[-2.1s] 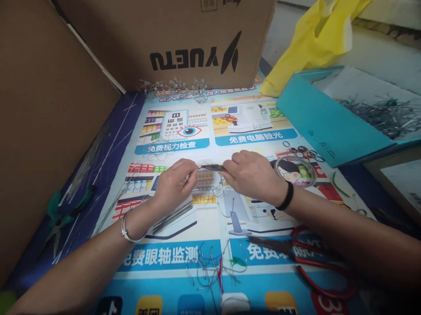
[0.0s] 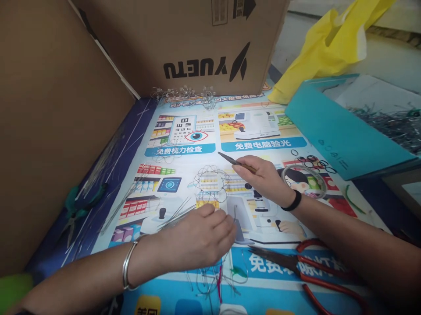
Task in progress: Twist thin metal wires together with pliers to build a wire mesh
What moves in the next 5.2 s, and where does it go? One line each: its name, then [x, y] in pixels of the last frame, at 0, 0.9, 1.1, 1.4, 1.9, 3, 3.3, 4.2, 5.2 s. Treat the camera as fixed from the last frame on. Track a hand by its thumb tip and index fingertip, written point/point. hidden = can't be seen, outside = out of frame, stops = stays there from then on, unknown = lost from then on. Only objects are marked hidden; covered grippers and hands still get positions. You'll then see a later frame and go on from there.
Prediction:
yellow-handled needle-nose pliers: [237, 163] [236, 165] [235, 165] [235, 165] [235, 167] [250, 166] [245, 202] [236, 238] [238, 205]
left hand: [226, 238]/[236, 230] [230, 234]/[231, 235] [230, 235]/[231, 236] [228, 238]/[230, 240] [223, 237]/[226, 234] [229, 247]/[234, 250] [225, 249]/[234, 248] [209, 241]/[220, 234] [213, 244]/[217, 246]
right hand: [235, 167]/[235, 170] [233, 169]/[233, 169] [233, 170]/[233, 168] [233, 170]/[233, 169] [232, 171]/[233, 171] [236, 173]/[246, 176] [235, 215]/[233, 213] [230, 236]/[229, 240] [239, 204]/[237, 205]

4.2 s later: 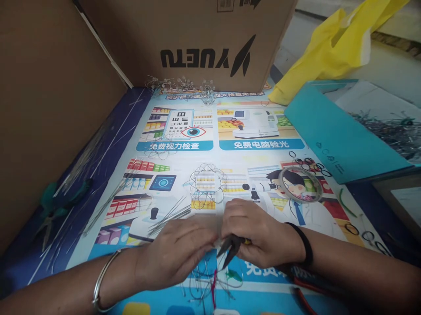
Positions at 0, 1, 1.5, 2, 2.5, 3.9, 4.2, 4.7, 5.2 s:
yellow-handled needle-nose pliers: [235, 242] [236, 206] [234, 204] [235, 201] [237, 202] [241, 205] [240, 205] [235, 207] [225, 205]
left hand: [207, 247]/[219, 239] [209, 248]/[214, 250] [210, 250]/[213, 250] [211, 251]/[213, 251] [211, 252]/[213, 250] [212, 256]/[213, 253] [211, 251]/[211, 248] [205, 235]/[199, 236] [186, 202]/[190, 212]
right hand: [229, 241]/[227, 245] [237, 205]/[235, 207] [234, 204]/[233, 203] [235, 200]/[234, 201] [233, 202]/[234, 203] [235, 204]/[234, 206] [235, 205]/[232, 205] [231, 208]/[225, 205] [225, 203]/[213, 194]

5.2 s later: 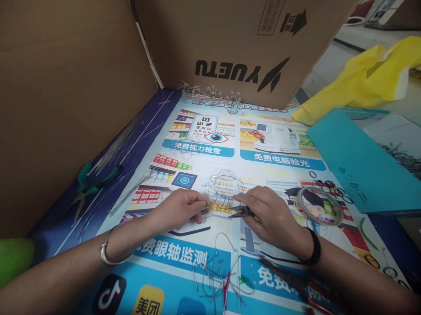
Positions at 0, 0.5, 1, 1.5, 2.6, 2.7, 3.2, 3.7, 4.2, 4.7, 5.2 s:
yellow-handled needle-nose pliers: [245, 211] [239, 205] [239, 206] [241, 205] [242, 206] [242, 206] [242, 205] [241, 205] [240, 206] [240, 203] [240, 201]
left hand: [206, 202]/[208, 211] [212, 204]/[217, 209] [216, 199]/[212, 209] [217, 200]/[214, 209] [217, 204]/[210, 200] [218, 206]/[211, 200] [215, 206]/[214, 203] [213, 206]/[214, 200] [212, 206]/[212, 203] [211, 204]/[212, 197] [211, 201]/[214, 197]
right hand: [245, 210]/[234, 199] [239, 206]/[231, 197] [239, 206]/[231, 202] [240, 205]/[233, 204] [239, 205]/[234, 205] [239, 205]/[234, 205] [239, 204]/[234, 205] [238, 204]/[234, 205] [237, 205]/[233, 206] [238, 204]/[233, 202] [238, 202]/[234, 202]

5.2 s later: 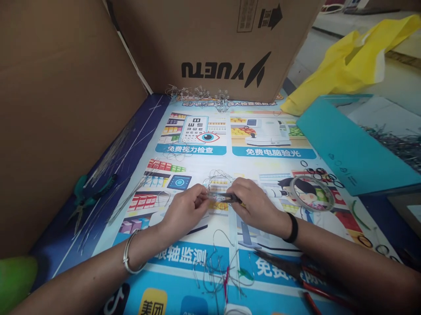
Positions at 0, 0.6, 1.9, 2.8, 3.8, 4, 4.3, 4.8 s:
yellow-handled needle-nose pliers: [234, 198] [233, 197] [230, 187] [224, 192] [230, 214] [229, 211] [229, 210] [233, 215]
left hand: [206, 201]/[209, 196] [206, 204]/[212, 196] [202, 207]/[212, 204] [201, 209]/[209, 205] [210, 217]/[214, 212] [213, 222]/[217, 216] [215, 227]/[219, 222] [220, 230]/[222, 226]
right hand: [232, 198]/[229, 199] [234, 198]/[228, 198] [240, 182]/[235, 185] [234, 188]/[230, 190] [230, 221]/[242, 230] [228, 219]/[248, 241] [225, 220]/[246, 238] [229, 216]/[245, 221]

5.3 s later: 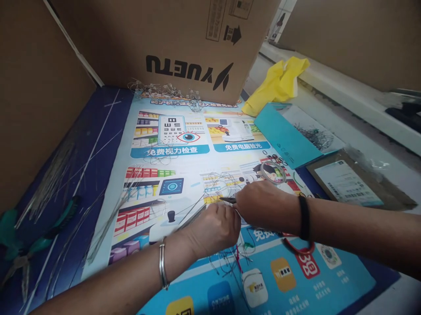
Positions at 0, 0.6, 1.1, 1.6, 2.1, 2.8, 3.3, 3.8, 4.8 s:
yellow-handled needle-nose pliers: [235, 201] [239, 199] [237, 198] [237, 198] [238, 201] [238, 202] [237, 203] [245, 208] [254, 278]
looped wire mesh: [220, 190] [220, 186] [218, 185] [219, 183] [218, 185] [218, 184] [218, 185] [215, 181] [217, 177]
left hand: [232, 217]/[231, 217] [217, 193]/[216, 192] [218, 196]/[220, 202] [217, 194]/[219, 201] [217, 194]/[220, 200] [217, 194]/[220, 199] [216, 195]/[221, 199] [213, 192]/[215, 195] [211, 189]/[214, 190]
right hand: [245, 204]/[247, 209] [250, 201]/[249, 204] [248, 200]/[248, 203] [238, 202]/[247, 203] [237, 205]/[246, 207] [238, 205]/[247, 209] [238, 206]/[247, 211] [246, 212]/[258, 225] [267, 285]/[253, 299]

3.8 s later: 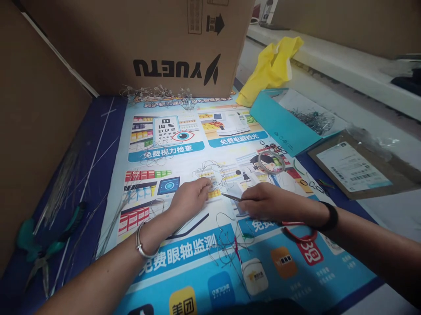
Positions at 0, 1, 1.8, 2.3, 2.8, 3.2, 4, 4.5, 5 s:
yellow-handled needle-nose pliers: [239, 200] [245, 267] [233, 193] [237, 191] [234, 198] [233, 197] [227, 200] stops
right hand: [240, 204]/[253, 217] [255, 273]/[246, 287] [234, 200]/[236, 191] [239, 199]/[240, 192] [232, 205]/[234, 199] [228, 204]/[232, 197] [221, 207]/[224, 202] [219, 208]/[221, 205] [220, 207]/[221, 206]

